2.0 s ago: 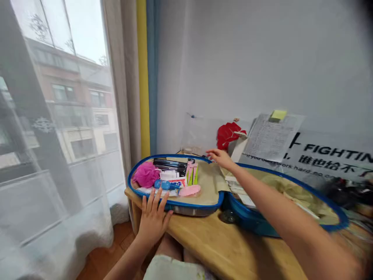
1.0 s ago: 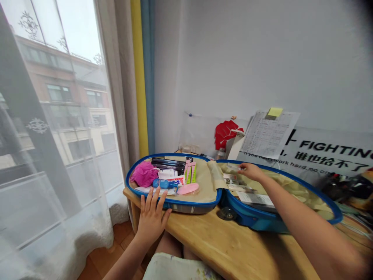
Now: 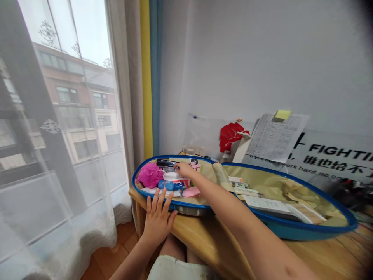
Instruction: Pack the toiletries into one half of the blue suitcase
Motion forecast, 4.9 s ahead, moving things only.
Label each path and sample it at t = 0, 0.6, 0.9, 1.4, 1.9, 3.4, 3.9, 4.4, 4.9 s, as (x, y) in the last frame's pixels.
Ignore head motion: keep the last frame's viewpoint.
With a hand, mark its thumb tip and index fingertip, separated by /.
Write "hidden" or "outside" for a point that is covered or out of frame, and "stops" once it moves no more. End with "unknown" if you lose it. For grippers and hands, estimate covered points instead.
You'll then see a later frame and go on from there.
flat white case: (243, 191) (243, 191) (242, 191) (244, 168) (170, 184) (166, 189) stops
long white box: (266, 204) (266, 204) (266, 204) (266, 204) (266, 204) (264, 202) (217, 159) (166, 160) (166, 161)
right hand: (176, 170)/(173, 169) (247, 189)/(244, 186) (252, 198)/(247, 194) (248, 172)/(245, 176) (177, 187)/(171, 179) (281, 211)/(259, 196) (230, 165)/(223, 154) (173, 163)/(172, 158) (193, 153)/(191, 153)

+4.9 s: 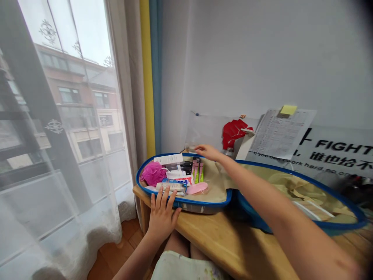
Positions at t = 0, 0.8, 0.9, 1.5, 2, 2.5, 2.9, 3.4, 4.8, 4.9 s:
black cylindrical bottle: hidden (282, 211) (284, 209) (212, 178) (180, 187) (180, 189) stops
white and green tube: (252, 190) (252, 190) (252, 190) (252, 190) (252, 190) (252, 190) (252, 190) (248, 188) (176, 174) (176, 175)
left hand: (177, 205)/(175, 190) (176, 206)/(175, 189) (176, 205)/(175, 190) (178, 206)/(167, 187) (176, 191)/(176, 175) (175, 186)/(175, 179) stops
right hand: (196, 151)/(194, 151) (289, 221)/(270, 216) (292, 219)/(272, 211) (224, 188)/(213, 173) (184, 196)/(180, 182) (230, 170)/(225, 168) (255, 192)/(250, 189) (254, 193)/(251, 188) (183, 179)/(179, 170) (184, 180)/(179, 170)

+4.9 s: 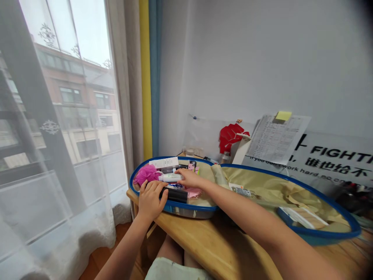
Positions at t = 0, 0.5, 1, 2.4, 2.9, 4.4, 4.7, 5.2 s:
small clear bottle: (242, 192) (242, 192) (238, 190) (172, 171) stops
small white and orange box: (236, 186) (236, 186) (236, 186) (236, 186) (236, 186) (191, 178) stops
right hand: (178, 184)/(174, 174) (235, 178)/(231, 177) (250, 195)/(243, 191) (176, 173)/(175, 168) (230, 161)/(227, 160) (199, 172)/(190, 166) (237, 169)/(233, 167) (255, 199)/(256, 200)

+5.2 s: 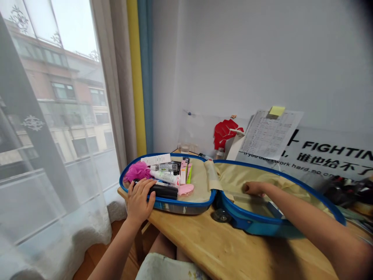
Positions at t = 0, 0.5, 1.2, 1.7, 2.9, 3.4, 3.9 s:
small brown hair clip: (245, 189) (236, 174) (182, 179) (187, 175) (186, 174) hidden hidden
pack of cotton swabs: (300, 211) (300, 211) (300, 211) (300, 211) (300, 211) (300, 211) (278, 195)
right hand: (246, 194)/(247, 195) (231, 174)/(238, 178) (182, 180)/(184, 182) (188, 179)/(186, 179) (189, 174)/(185, 173) (271, 195)/(272, 189) (263, 190)/(260, 177)

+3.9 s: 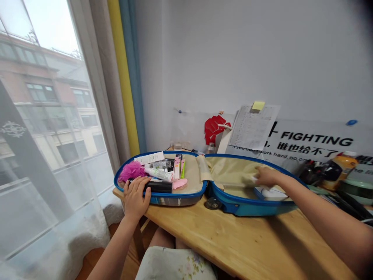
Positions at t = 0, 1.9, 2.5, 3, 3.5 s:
black cylindrical bottle: (158, 187) (158, 186) (158, 186) (154, 181) (145, 170)
pack of cotton swabs: (261, 180) (181, 172) hidden hidden hidden
blue and white box: (270, 194) (249, 169) (179, 172) (175, 166) (175, 166)
left hand: (148, 187)/(150, 179) (148, 187)/(150, 179) (147, 187)/(151, 178) (143, 182)/(148, 174) (134, 169)/(140, 163)
right hand: (249, 177)/(246, 166) (246, 174)/(247, 161) (183, 184)/(176, 166) (236, 199)/(232, 191) (222, 208)/(223, 208)

